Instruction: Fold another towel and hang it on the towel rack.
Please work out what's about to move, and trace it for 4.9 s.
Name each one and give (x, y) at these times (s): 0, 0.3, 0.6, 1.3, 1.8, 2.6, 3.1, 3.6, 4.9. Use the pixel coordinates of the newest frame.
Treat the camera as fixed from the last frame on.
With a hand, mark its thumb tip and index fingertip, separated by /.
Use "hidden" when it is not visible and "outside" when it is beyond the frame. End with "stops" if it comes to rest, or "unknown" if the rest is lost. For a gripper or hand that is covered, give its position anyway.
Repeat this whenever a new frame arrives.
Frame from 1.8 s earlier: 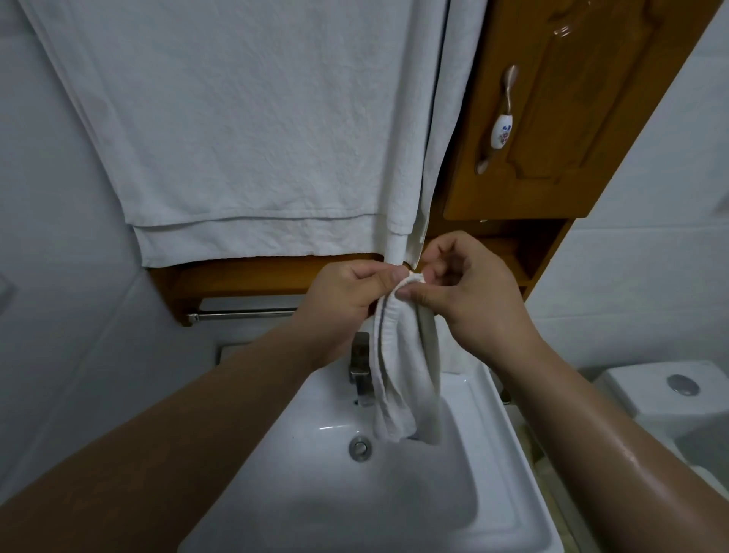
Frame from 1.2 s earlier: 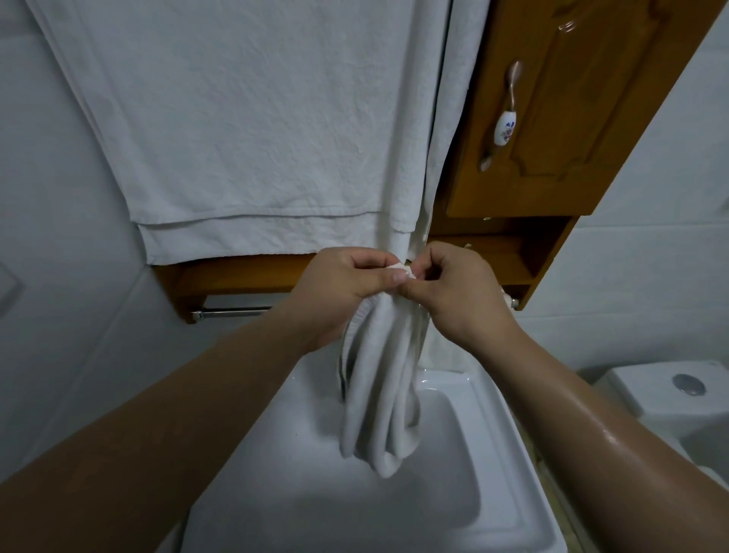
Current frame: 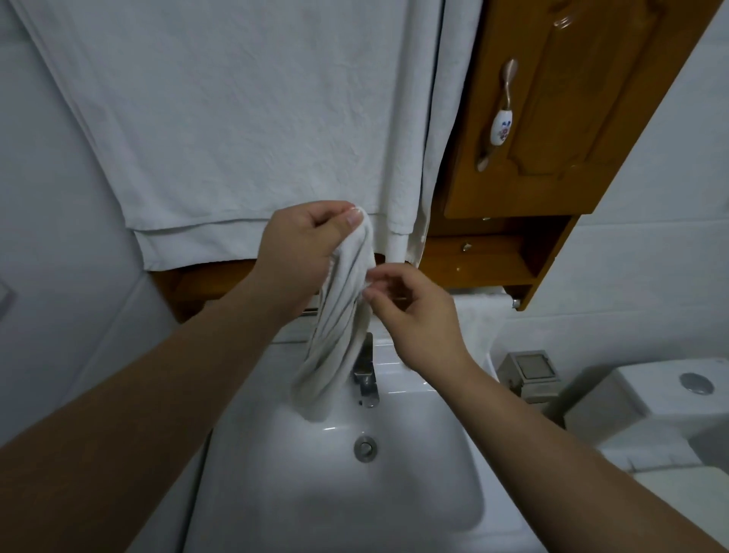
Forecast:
small white towel: (339, 319) (351, 312) (353, 338) (351, 328) (339, 367) (392, 352) (384, 343) (395, 333) (375, 311)
left hand: (354, 208)/(365, 207) (352, 206)/(365, 211) (338, 208)/(347, 209) (294, 211)/(300, 210) (367, 263)/(369, 254) (371, 287)/(363, 261) (363, 312)/(365, 310) (352, 349)/(347, 348) (294, 264)/(282, 269)
right hand: (367, 290)/(367, 273) (360, 253)/(358, 246) (351, 275)/(350, 274) (422, 340)/(427, 342) (347, 278)/(346, 241) (372, 264)/(366, 264) (379, 249)/(373, 245) (400, 219)/(392, 216) (461, 224)/(455, 225)

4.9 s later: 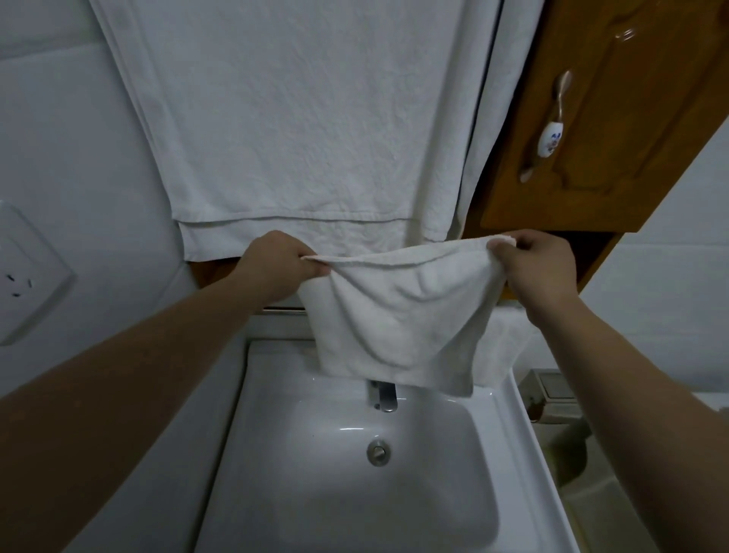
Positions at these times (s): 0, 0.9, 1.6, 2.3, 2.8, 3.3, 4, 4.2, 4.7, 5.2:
small white towel: (404, 317) (388, 329) (388, 348) (381, 357) (381, 358) (386, 364) (379, 371) (383, 374) (423, 335) (427, 339)
left hand: (328, 264)/(316, 269) (337, 272)/(335, 278) (383, 271)/(396, 270) (375, 275)/(383, 283) (366, 298)/(379, 300) (370, 291)/(373, 290) (366, 286)/(373, 294) (360, 281)/(377, 301) (372, 295)/(369, 278) (397, 316)/(391, 306)
right hand: (498, 235)/(492, 236) (447, 261)/(447, 265) (389, 256)/(383, 252) (378, 280)/(369, 266) (382, 295)/(374, 285) (395, 281)/(386, 269) (364, 309)/(368, 284) (378, 297)/(373, 283) (415, 263)/(406, 261) (421, 262)/(409, 256)

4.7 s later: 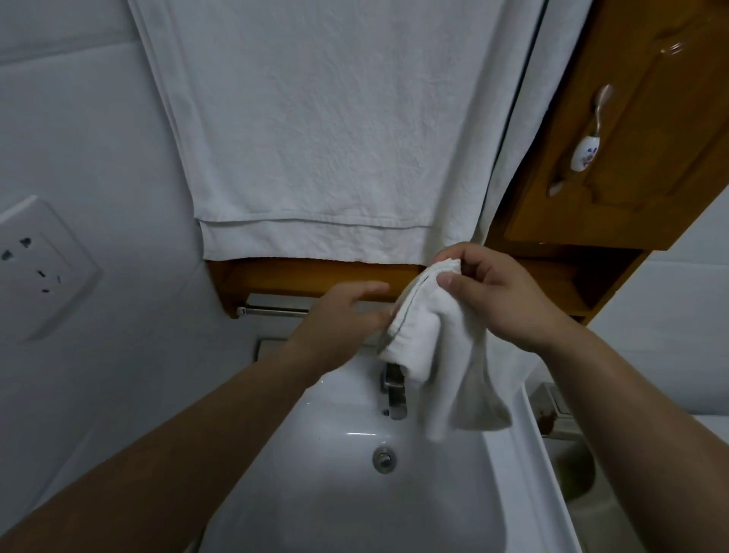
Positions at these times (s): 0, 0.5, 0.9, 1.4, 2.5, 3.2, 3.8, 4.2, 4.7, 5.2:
small white towel: (447, 348) (451, 352) (411, 339) (387, 331) (322, 380) (311, 334) (321, 349) (326, 348) (322, 342) (336, 352)
left hand: (394, 304)/(391, 286) (420, 327)/(413, 316) (388, 284)/(383, 264) (365, 270)/(357, 270) (307, 339)/(281, 349) (287, 308)/(274, 314) (315, 323)/(300, 306) (325, 312)/(307, 309) (314, 303)/(307, 311) (347, 324)/(328, 318)
right hand: (441, 274)/(431, 271) (448, 274)/(436, 267) (450, 260)/(441, 260) (418, 273)/(413, 271) (345, 326)/(341, 318) (321, 348)/(312, 314) (311, 330)/(322, 313) (337, 320)/(364, 321) (337, 325)/(363, 314) (342, 325)/(365, 318)

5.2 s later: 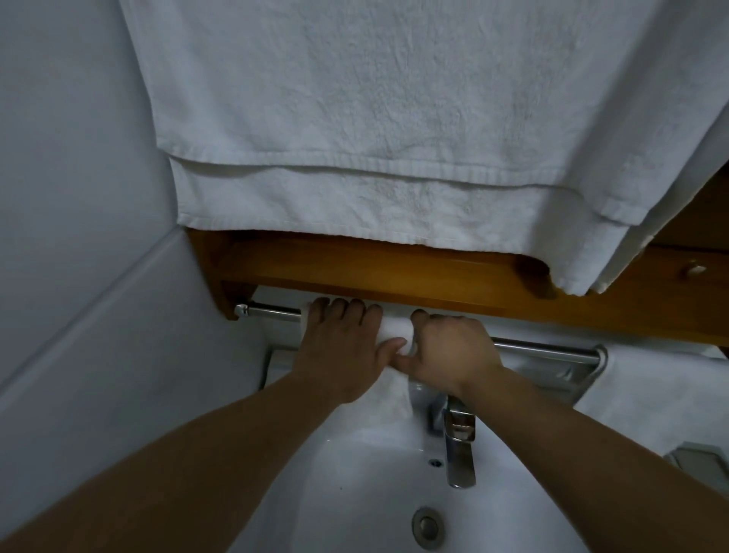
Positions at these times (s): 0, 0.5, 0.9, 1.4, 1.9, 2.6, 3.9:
small white towel: (376, 382) (326, 372) (369, 350) (334, 383) (342, 373) (325, 368) (359, 371)
left hand: (395, 341)/(365, 329) (367, 324)/(345, 317) (385, 355)/(360, 320) (386, 325)/(350, 327) (397, 314)/(387, 297) (356, 302)/(336, 297) (378, 327)/(351, 311)
right hand: (388, 342)/(421, 332) (381, 356)/(415, 326) (381, 354)/(417, 325) (384, 353)/(414, 325) (386, 350)/(414, 321) (385, 347)/(416, 324) (392, 348)/(414, 324)

